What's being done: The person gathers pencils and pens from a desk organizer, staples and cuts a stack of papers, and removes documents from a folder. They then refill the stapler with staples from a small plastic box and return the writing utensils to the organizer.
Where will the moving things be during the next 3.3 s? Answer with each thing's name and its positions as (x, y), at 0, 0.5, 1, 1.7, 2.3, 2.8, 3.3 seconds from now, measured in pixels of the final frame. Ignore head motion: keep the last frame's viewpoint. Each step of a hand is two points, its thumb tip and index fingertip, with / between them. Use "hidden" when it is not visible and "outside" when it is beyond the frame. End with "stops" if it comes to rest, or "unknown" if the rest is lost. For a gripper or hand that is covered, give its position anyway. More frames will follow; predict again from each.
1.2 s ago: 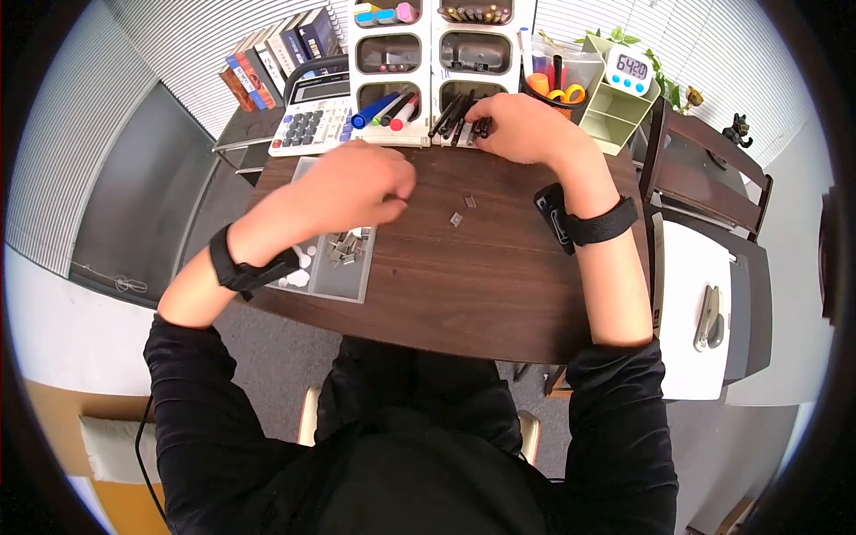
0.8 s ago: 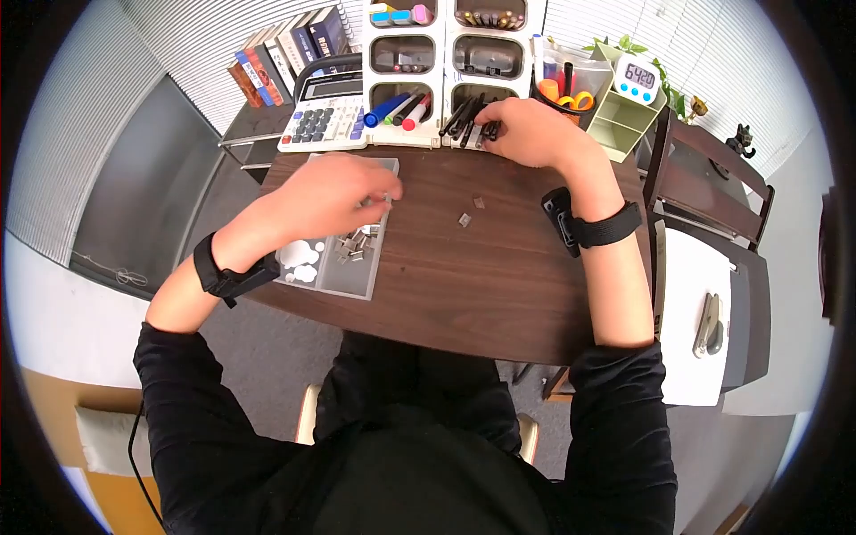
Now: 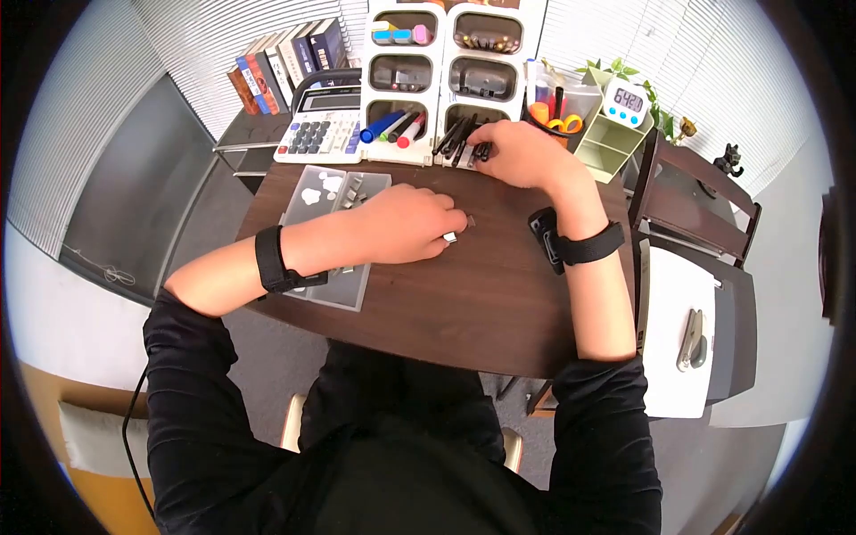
clear plastic staple box: (332, 235) (332, 235) (332, 235) (332, 235) (320, 237) (336, 243) (372, 233)
left hand: (438, 238)/(449, 226) (390, 232)/(393, 225) (340, 225)/(354, 218) (289, 218)/(301, 189) (293, 232)/(300, 166) (344, 260)/(359, 205) (363, 262)/(392, 205)
right hand: (480, 164)/(474, 142) (492, 163)/(488, 132) (475, 228)/(488, 210) (423, 232)/(421, 226) (397, 228)/(393, 216) (419, 203)/(424, 207) (409, 236)/(407, 208)

